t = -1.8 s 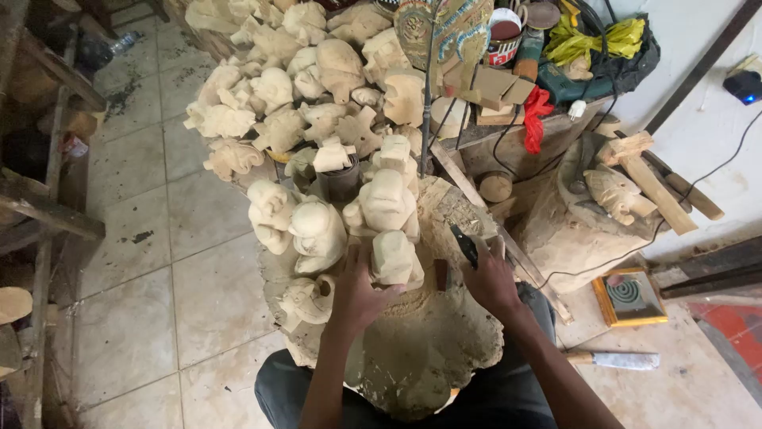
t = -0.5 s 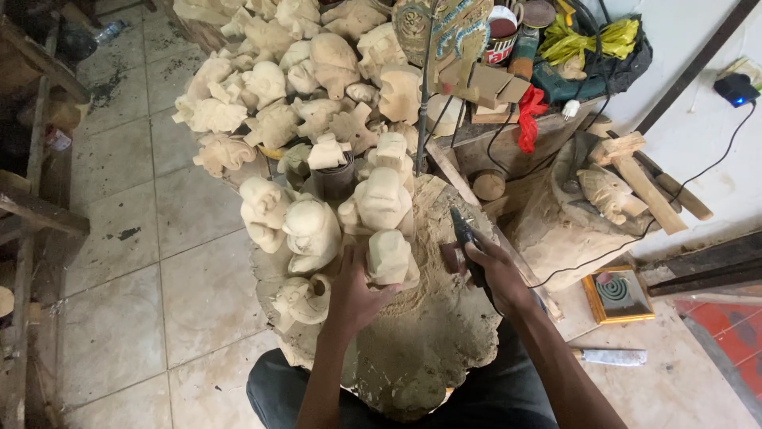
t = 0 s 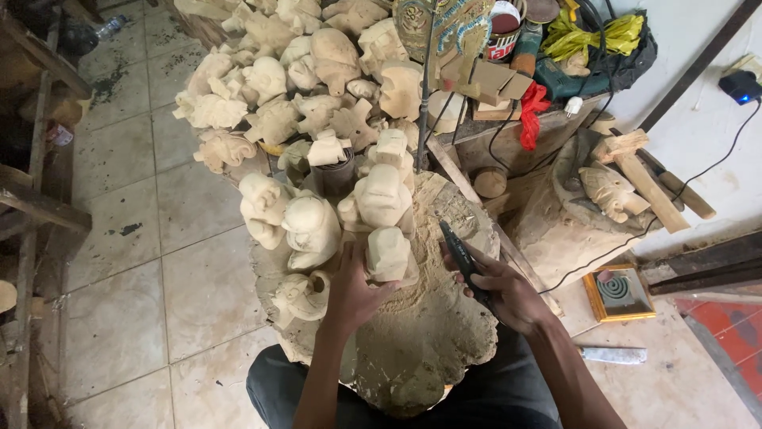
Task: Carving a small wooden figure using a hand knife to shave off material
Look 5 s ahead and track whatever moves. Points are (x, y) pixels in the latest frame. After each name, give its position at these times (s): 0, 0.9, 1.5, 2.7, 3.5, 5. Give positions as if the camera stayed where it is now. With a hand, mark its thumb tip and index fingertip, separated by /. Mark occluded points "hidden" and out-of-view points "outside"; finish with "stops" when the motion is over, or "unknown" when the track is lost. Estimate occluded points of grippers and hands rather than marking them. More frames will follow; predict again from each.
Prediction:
black corded rotary carving tool: (463, 261) (465, 265) (462, 253) (430, 257) (430, 256) (426, 264)
left hand: (398, 281)/(373, 245) (398, 283)/(374, 246) (413, 273)/(380, 233) (404, 270)/(374, 228) stops
right hand: (470, 281)/(458, 243) (475, 263)/(464, 248) (467, 269)/(458, 244) (411, 247)/(400, 228) (407, 246)/(405, 231) (406, 254)/(401, 229)

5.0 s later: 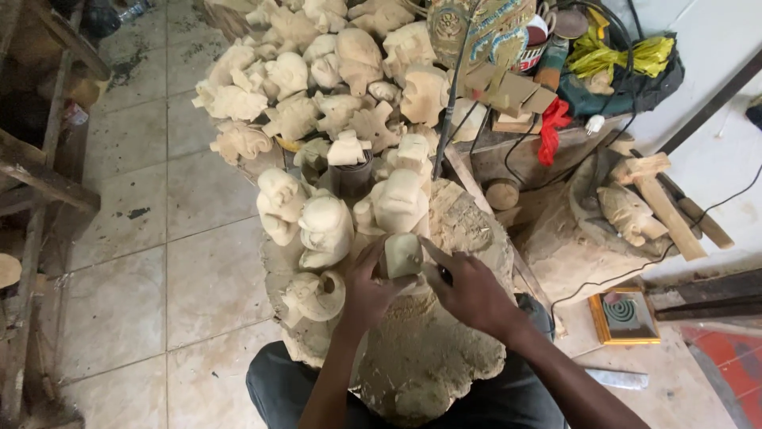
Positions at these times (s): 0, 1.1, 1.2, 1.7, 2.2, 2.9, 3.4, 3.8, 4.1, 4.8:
black corded rotary carving tool: (445, 274) (442, 265) (444, 257) (442, 265) (445, 272) (440, 286) (431, 295) stops
left hand: (418, 275)/(390, 232) (417, 278)/(387, 233) (415, 278)/(386, 233) (418, 279)/(386, 235) (418, 277)/(387, 232) (417, 268)/(384, 241) (415, 266)/(385, 240) (420, 267)/(385, 238) (416, 268)/(384, 241) (406, 264)/(384, 242)
right hand: (427, 263)/(422, 237) (424, 266)/(409, 236) (426, 258)/(413, 236) (425, 264)/(412, 235) (429, 263)/(420, 238) (422, 273)/(425, 244) (411, 286)/(421, 246) stops

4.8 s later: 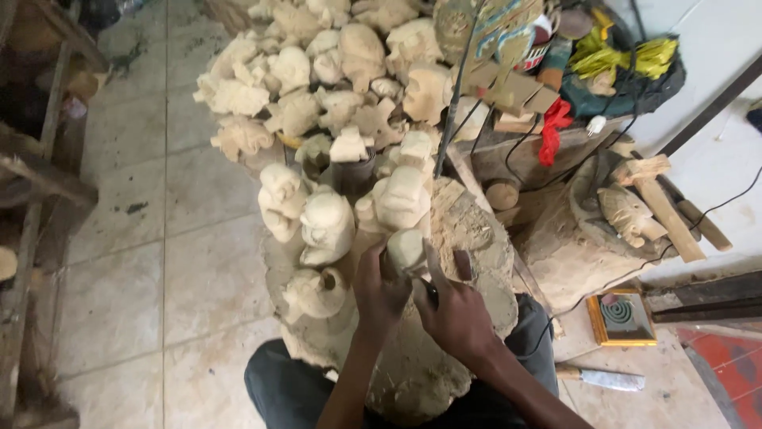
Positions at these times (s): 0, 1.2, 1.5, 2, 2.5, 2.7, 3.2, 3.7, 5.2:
left hand: (410, 263)/(388, 239) (415, 269)/(388, 243) (416, 264)/(388, 241) (407, 271)/(388, 239) (419, 267)/(389, 242) (430, 271)/(389, 240) (429, 269)/(389, 240) (424, 270)/(387, 240) (432, 271)/(391, 238)

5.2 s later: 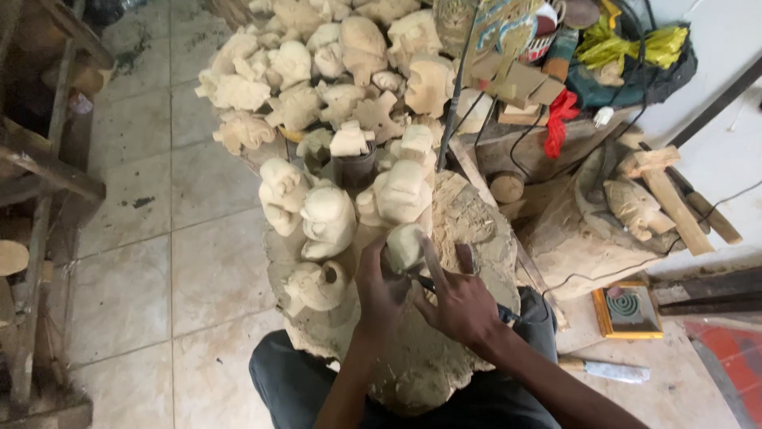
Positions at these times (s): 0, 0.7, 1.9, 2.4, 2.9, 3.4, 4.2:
left hand: (430, 266)/(387, 234) (412, 277)/(389, 234) (415, 282)/(387, 240) (415, 279)/(388, 235) (408, 280)/(387, 234) (409, 279)/(389, 236) (416, 279)/(390, 238)
right hand: (421, 288)/(427, 245) (416, 288)/(420, 243) (421, 284)/(416, 234) (415, 282)/(416, 235) (413, 281)/(416, 233) (416, 283)/(421, 231) (417, 278)/(426, 228)

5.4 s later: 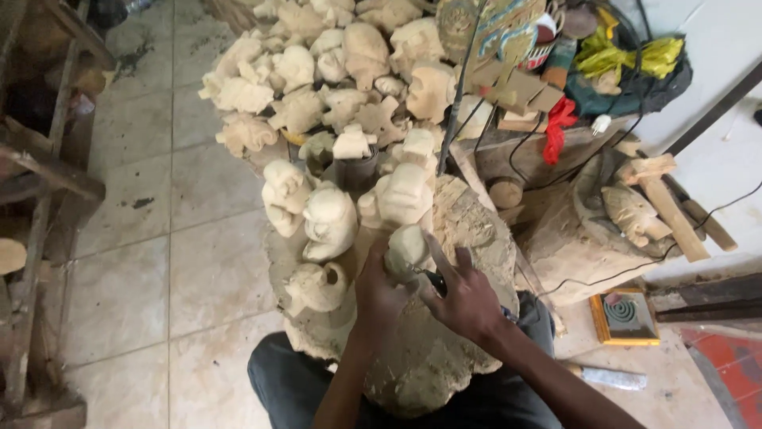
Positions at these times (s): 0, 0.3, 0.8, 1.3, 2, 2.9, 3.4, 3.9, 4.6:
black corded rotary carving tool: (442, 285) (439, 284) (440, 283) (437, 284) (489, 287) (512, 271) (523, 268) (521, 261) (508, 265)
right hand: (425, 284)/(426, 232) (423, 283)/(423, 237) (419, 279)/(425, 236) (420, 280)/(422, 236) (485, 251)/(468, 243) (495, 260)/(490, 246) (513, 256)/(502, 249) (519, 261)/(504, 232) (516, 273)/(496, 243)

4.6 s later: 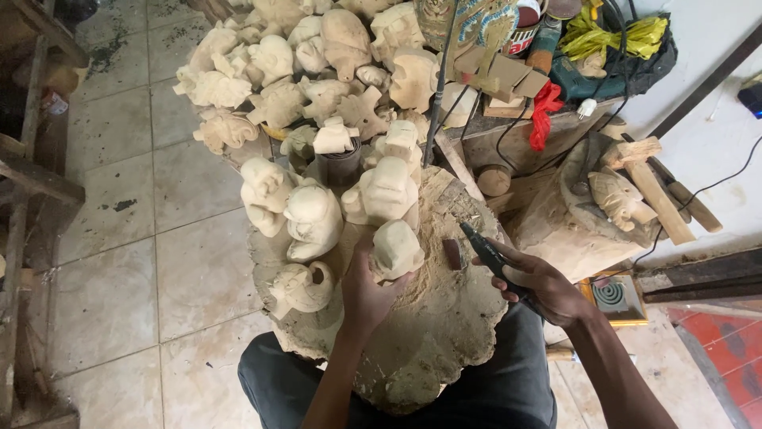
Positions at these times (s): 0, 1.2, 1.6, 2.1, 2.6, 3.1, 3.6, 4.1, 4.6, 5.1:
black corded rotary carving tool: (494, 262) (486, 265) (481, 265) (469, 275) (449, 279) (431, 286) (425, 288) stops
right hand: (502, 270)/(482, 240) (499, 279)/(477, 246) (500, 266)/(478, 250) (461, 286)/(455, 280) (432, 280)/(425, 259) (414, 286)/(406, 242) (408, 290)/(407, 238) (407, 293)/(408, 231) (406, 286)/(412, 226) (409, 292)/(405, 229)

